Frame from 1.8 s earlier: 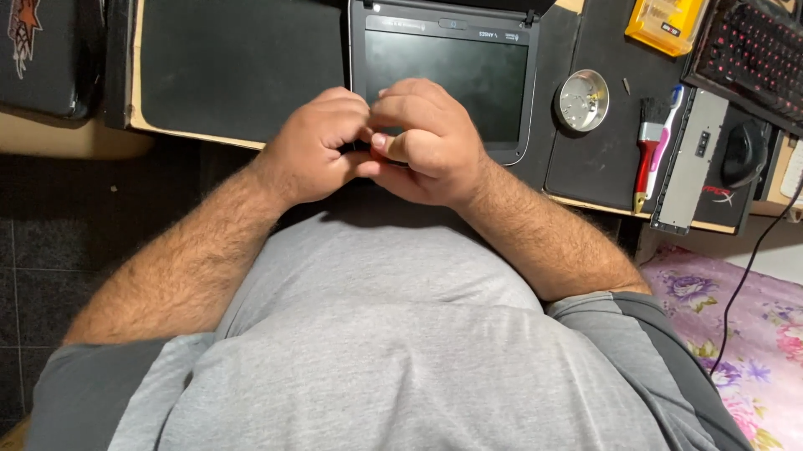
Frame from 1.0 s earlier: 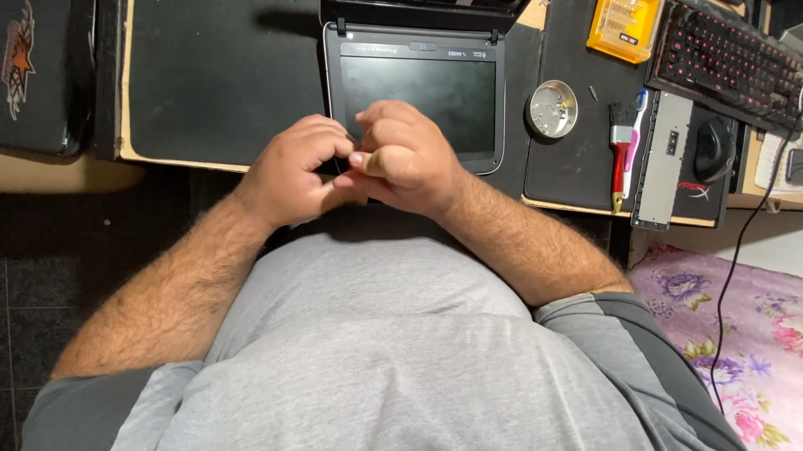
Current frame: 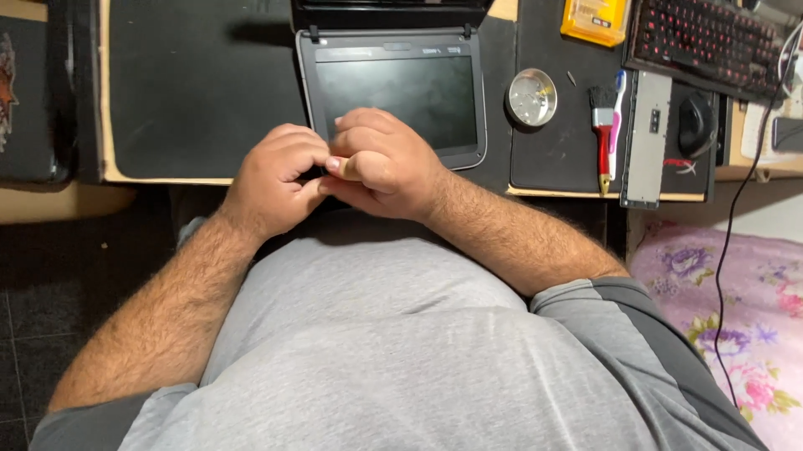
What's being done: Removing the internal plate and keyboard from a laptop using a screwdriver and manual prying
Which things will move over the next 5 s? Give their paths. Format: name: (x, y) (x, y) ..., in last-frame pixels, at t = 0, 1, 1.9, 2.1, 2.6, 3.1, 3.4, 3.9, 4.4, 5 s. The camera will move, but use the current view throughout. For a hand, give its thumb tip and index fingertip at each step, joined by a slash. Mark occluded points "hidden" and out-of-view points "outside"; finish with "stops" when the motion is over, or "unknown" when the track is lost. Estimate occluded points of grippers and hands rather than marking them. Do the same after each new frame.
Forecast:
small gray laptop: (391, 70) (391, 70) (391, 70) (391, 70) (381, 48) (349, 68) (341, 97) (397, 106) (399, 67) (400, 86)
orange screwdriver: hidden (328, 168) (578, 164) (574, 159) (567, 163) stops
left hand: (344, 175)/(329, 172) (334, 180)/(335, 135) (353, 181)/(347, 178) (351, 96)/(334, 62) outside outside (156, 89)/(138, 42) (292, 223)/(258, 224) (362, 230)/(361, 212) (338, 184)/(319, 146)
right hand: (317, 184)/(332, 167) (330, 175)/(338, 170) (574, 170)/(586, 197) (569, 171)/(572, 187) (555, 175)/(563, 173) (484, 216)/(496, 174) (463, 227)/(462, 156) (506, 132)/(547, 57) outside (441, 218)/(479, 125)

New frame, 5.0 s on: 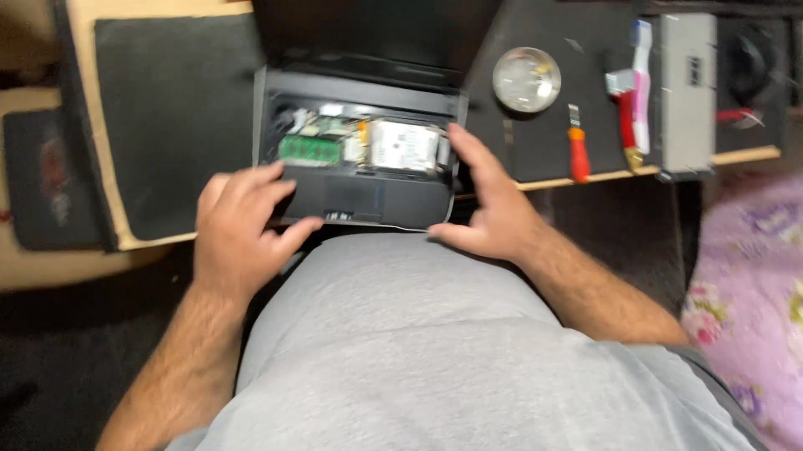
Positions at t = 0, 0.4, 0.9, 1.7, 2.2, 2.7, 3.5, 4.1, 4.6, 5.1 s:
small gray laptop: (364, 106) (354, 89) stops
silver metal plate with a cutout: (688, 93) (688, 93) (691, 102) (706, 92) (457, 121) (357, 137) (383, 150) (392, 189) (309, 175) (305, 170)
left hand: (321, 215)/(295, 183) (329, 229)/(301, 198) (305, 206)/(291, 186) (303, 211)/(292, 192) (286, 180)/(270, 156) (301, 179)/(287, 155) (319, 127)/(316, 139) (274, 195)/(300, 217) (387, 228)/(367, 200) (351, 209)/(367, 207)
right hand: (429, 234)/(453, 131) (431, 205)/(442, 122) (665, 162)/(718, 128) (684, 165)/(747, 125) (529, 181)/(523, 108) (422, 165)/(415, 118) (455, 148)/(462, 151) (495, 207)/(528, 180) (431, 187)/(434, 165) (409, 211)/(422, 194)

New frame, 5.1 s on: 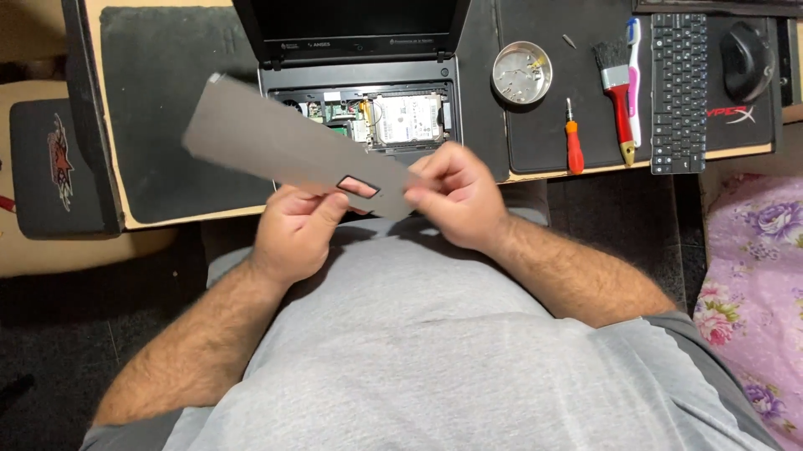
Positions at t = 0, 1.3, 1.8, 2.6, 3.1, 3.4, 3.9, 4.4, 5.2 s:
silver metal plate with a cutout: (307, 153) (370, 124) (363, 129) (360, 135) (368, 134) (368, 133) (365, 128) (361, 132) (359, 133)
left hand: (352, 190)/(368, 188) (337, 157)/(316, 95) (311, 153)/(301, 128) (303, 143)/(270, 103) (304, 167)/(281, 111) (303, 172)/(279, 105) (298, 149)/(276, 104) (329, 166)/(322, 109) (360, 212)/(344, 138)
right hand: (408, 194)/(421, 178) (438, 141)/(441, 118) (438, 149)/(436, 121) (409, 170)/(419, 129) (420, 165)/(418, 123) (420, 167)/(416, 131) (420, 163)/(418, 125) (392, 183)/(387, 134) (381, 207)/(382, 133)

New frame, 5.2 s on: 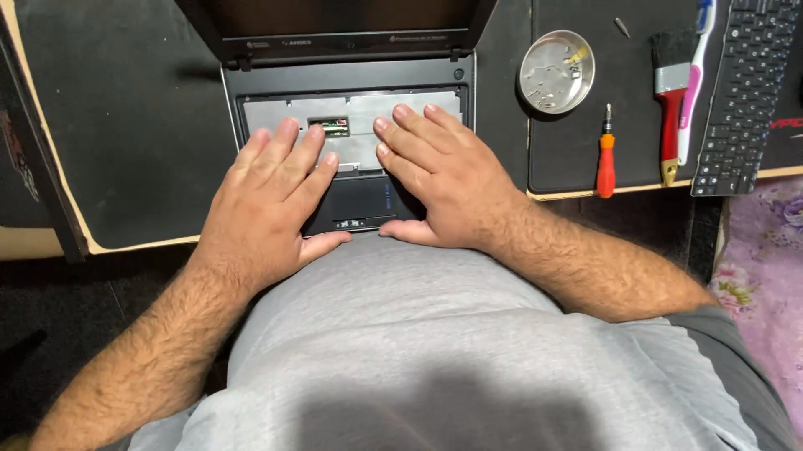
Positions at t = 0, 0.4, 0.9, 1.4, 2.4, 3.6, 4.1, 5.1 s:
small gray laptop: (349, 78) (349, 78) (349, 78) (349, 78) (349, 78) (290, 128) (284, 160) (304, 205)
left hand: (353, 236)/(334, 156) (331, 233)/(350, 165) (336, 236)/(313, 166) (299, 214)/(272, 176) (299, 207)/(280, 201) (87, 124)/(112, 146) (258, 304)/(208, 273) (160, 223)/(122, 190)
right hand: (377, 234)/(379, 149) (374, 230)/(388, 154) (472, 211)/(480, 209) (472, 204)/(481, 190) (452, 226)/(463, 181) (445, 266)/(456, 186) (418, 144)/(444, 53) (426, 245)/(418, 211)

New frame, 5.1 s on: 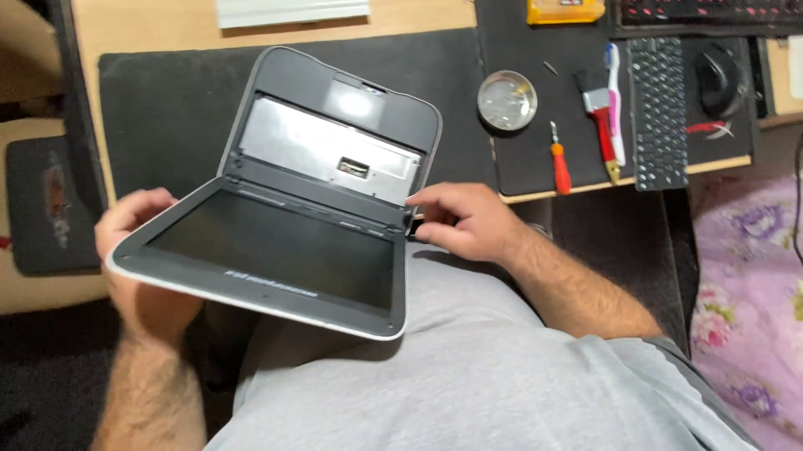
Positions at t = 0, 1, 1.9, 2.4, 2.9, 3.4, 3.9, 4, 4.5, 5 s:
small gray laptop: (314, 203) (345, 212) (336, 209) stops
black laptop keyboard: (657, 113) (658, 114) (486, 113) (318, 9) (342, 34) (349, 67) (361, 56) (354, 48) (377, 69) (369, 67)
left hand: (193, 222)/(163, 197) (239, 227)/(252, 220) (342, 215)/(345, 53) (212, 2)/outside (276, 24)/(277, 21) (319, 75)/(305, 55) (320, 86)/(307, 66) (313, 68)/(292, 57) (306, 79)/(287, 74) (293, 86)/(280, 81)
right hand: (419, 232)/(409, 204) (653, 188)/(667, 146) (551, 129)/(524, 113) (406, 175)/(408, 165) (378, 172)/(404, 165) (375, 174)/(398, 165) (388, 168)/(398, 171) (385, 170)/(392, 168) (409, 91)/(411, 88) (417, 107)/(421, 84)

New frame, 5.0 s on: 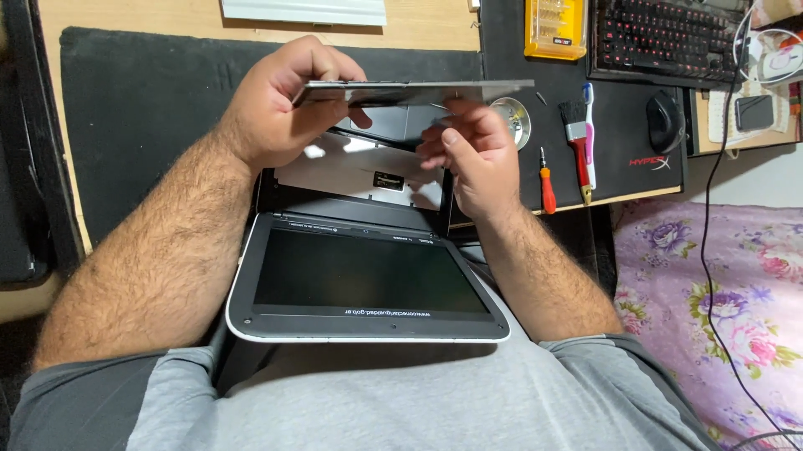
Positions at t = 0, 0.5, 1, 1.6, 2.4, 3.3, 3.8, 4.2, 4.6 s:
black laptop keyboard: (412, 91) (419, 91) (445, 100) (437, 101) (434, 110) (407, 116) (394, 111) (393, 116) (405, 121)
left hand: (348, 106)/(329, 98) (334, 106)/(356, 88) (356, 100)/(373, 86) (341, 90)/(365, 90) (332, 84)/(359, 96) (332, 86)/(331, 118) unknown
right hand: (445, 132)/(446, 110) (447, 127)/(449, 121) (448, 137)/(460, 112) (423, 143)/(429, 122) (424, 159)/(439, 142) (411, 173)/(400, 168) (401, 176)/(389, 163) (398, 177)/(396, 163) (398, 177)/(391, 170)

